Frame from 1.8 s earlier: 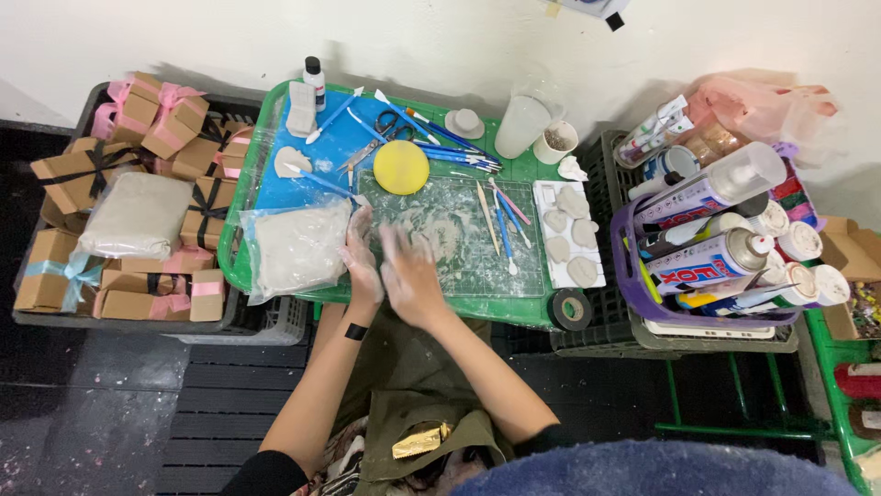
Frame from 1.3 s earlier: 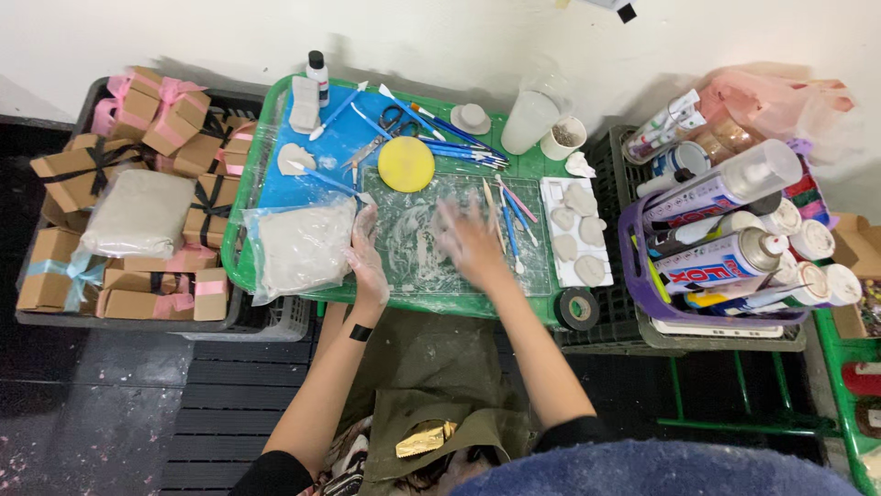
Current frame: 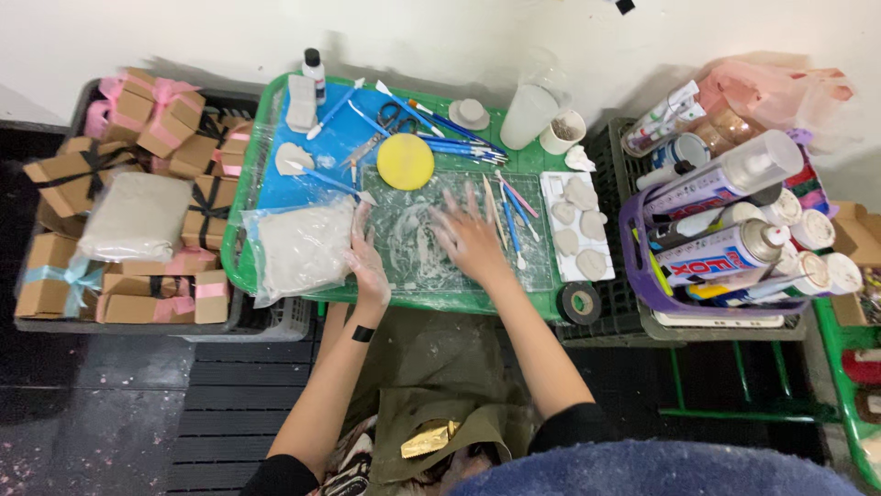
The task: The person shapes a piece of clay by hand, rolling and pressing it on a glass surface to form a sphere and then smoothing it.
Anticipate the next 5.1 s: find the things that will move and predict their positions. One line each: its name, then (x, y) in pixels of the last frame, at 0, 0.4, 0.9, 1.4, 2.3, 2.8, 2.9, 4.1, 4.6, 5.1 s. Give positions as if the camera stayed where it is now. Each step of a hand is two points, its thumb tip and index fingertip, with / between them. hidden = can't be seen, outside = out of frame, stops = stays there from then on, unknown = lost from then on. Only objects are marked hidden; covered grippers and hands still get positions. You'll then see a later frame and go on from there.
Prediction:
gray clay ball: hidden hidden (445, 255) (490, 264) (455, 266) (440, 243) (439, 243) (428, 250) (447, 234) (420, 252)
left hand: (344, 250)/(360, 205) (342, 248)/(360, 206) (347, 250)/(366, 208) (405, 238)/(418, 211) (411, 224)/(444, 194) (394, 206)/(435, 166) (419, 208)/(446, 180) (360, 205)/(425, 156) (380, 194)/(440, 168) (375, 205)/(423, 144)
right hand: (432, 233)/(433, 201) (393, 259)/(403, 210) (431, 263)/(440, 230) (528, 244)/(500, 221) (430, 254)/(460, 192) (419, 255)/(452, 197) (434, 250)/(470, 187) (428, 305)/(440, 215) (441, 229)/(471, 148) (403, 295)/(421, 220)

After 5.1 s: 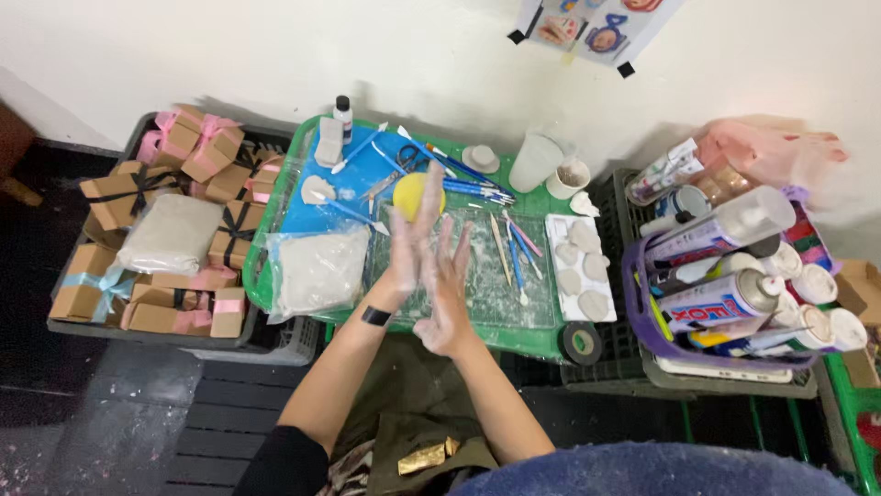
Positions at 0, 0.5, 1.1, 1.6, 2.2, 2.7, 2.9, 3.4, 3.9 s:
gray clay ball: (428, 269) (444, 272) (505, 256) (463, 291) (486, 289) (461, 282) (460, 296) (464, 278) hidden
left hand: (389, 223)/(435, 173) (383, 216)/(401, 181) (408, 257)/(416, 229) (443, 248)/(477, 254) (476, 279)/(491, 244) (439, 247)/(469, 230) (448, 250)/(479, 235) (416, 255)/(428, 206) (397, 248)/(404, 224)
right hand: (411, 306)/(430, 238) (510, 242)/(522, 208) (511, 263)/(511, 231) (514, 287)/(512, 246) (518, 267)/(498, 253) (554, 303)/(526, 226) (471, 305)/(479, 235) (487, 244)/(481, 223) (445, 236)/(467, 201)

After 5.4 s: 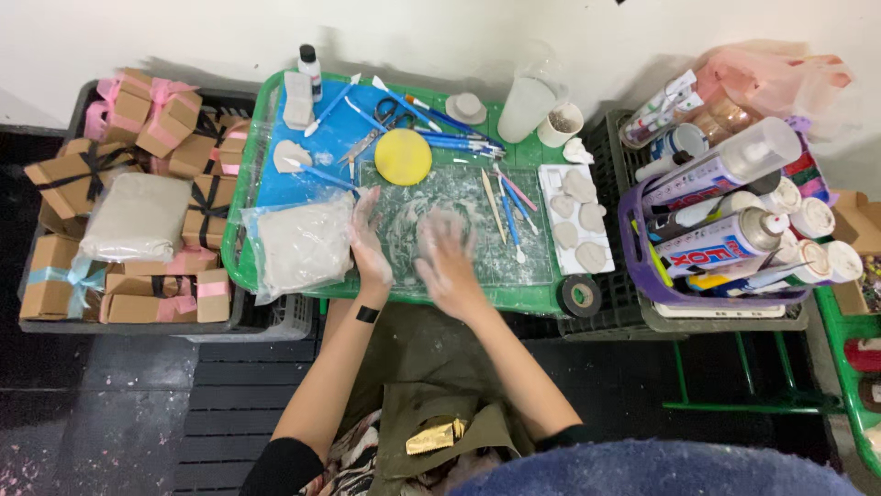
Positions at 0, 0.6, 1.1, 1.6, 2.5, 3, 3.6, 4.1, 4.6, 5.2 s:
left hand: (347, 223)/(370, 193) (344, 225)/(368, 193) (339, 226)/(363, 191) (337, 225)/(361, 190) (330, 237)/(361, 192) stops
right hand: (417, 262)/(424, 220) (405, 275)/(399, 237) (467, 225)/(477, 186) (435, 186)/(448, 157) (419, 244)/(434, 201) (444, 237)/(447, 196) (423, 248)/(431, 204) (417, 242)/(430, 187) (409, 210)/(440, 160) (415, 210)/(429, 163)

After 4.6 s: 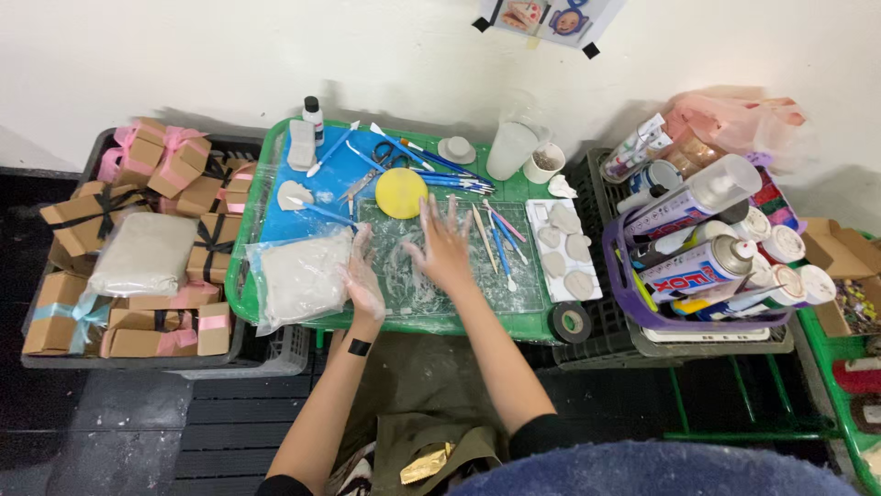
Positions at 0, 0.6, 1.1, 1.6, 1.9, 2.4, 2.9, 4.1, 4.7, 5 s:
right hand: (405, 242)/(433, 195) (411, 242)/(423, 199) (386, 229)/(404, 190) (393, 248)/(405, 207) (417, 249)/(425, 208) (453, 277)/(459, 267) (408, 223)/(422, 199) (393, 315)/(385, 283) (417, 209)/(444, 175) (416, 293)/(424, 260)

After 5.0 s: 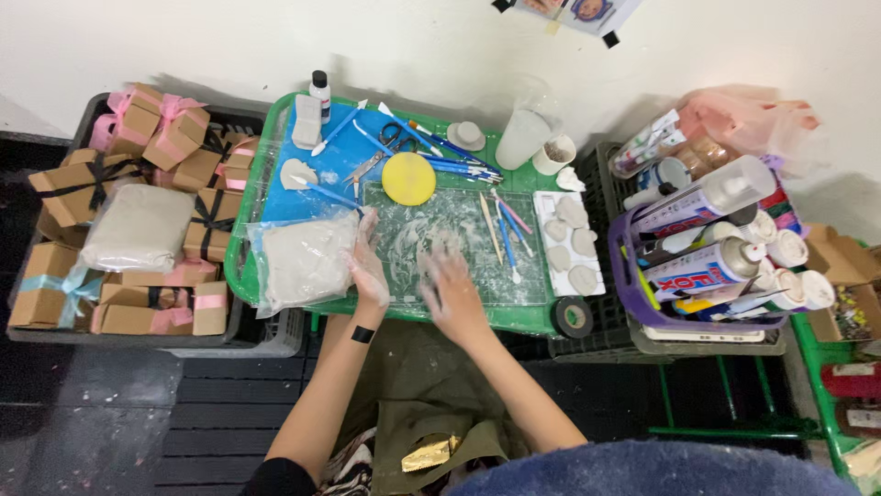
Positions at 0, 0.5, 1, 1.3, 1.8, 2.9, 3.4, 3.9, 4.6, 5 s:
gray clay ball: hidden hidden hidden hidden hidden hidden hidden hidden (457, 266) (500, 282)
left hand: (340, 249)/(369, 212) (344, 250)/(373, 214) (342, 253)/(372, 216) (344, 254)/(375, 219) (341, 252)/(372, 216) (338, 254)/(369, 216) (336, 255)/(371, 217) (340, 258)/(371, 220) (339, 251)/(372, 215) (380, 242)/(382, 218)
right hand: (423, 284)/(432, 251) (411, 274)/(426, 232) (413, 259)/(421, 224) (401, 257)/(413, 213) (428, 275)/(429, 243) (415, 218)/(423, 182) (407, 222)/(414, 185) (397, 236)/(412, 193) (443, 270)/(459, 240) (514, 261)/(502, 262)

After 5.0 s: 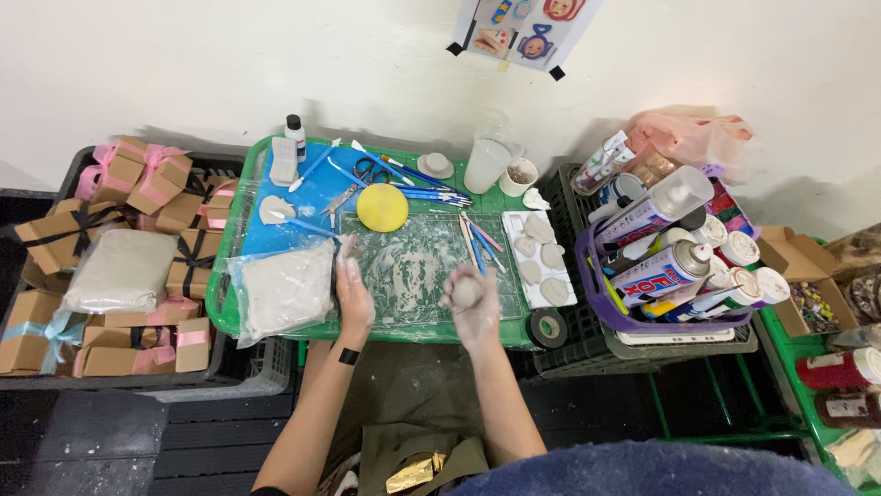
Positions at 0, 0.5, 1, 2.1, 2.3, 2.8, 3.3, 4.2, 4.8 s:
gray clay ball: (467, 291) (419, 301) hidden (395, 294) (473, 289) (397, 293) (458, 308) (452, 306) (401, 295)
left hand: (350, 260)/(351, 238) (402, 281)/(431, 279) (490, 343)/(480, 284) (377, 265)/(394, 304) (485, 334)/(486, 296) (379, 263)/(404, 268) (461, 316)/(463, 280) (434, 295)/(409, 256) (368, 265)/(391, 284)
right hand: (477, 270)/(467, 272) (459, 324)/(459, 264) (484, 284)/(447, 273) (489, 286)/(476, 279) (501, 286)/(476, 278) (421, 316)/(424, 278) (488, 283)/(458, 271) (478, 269)/(457, 284) (460, 279)/(447, 264)

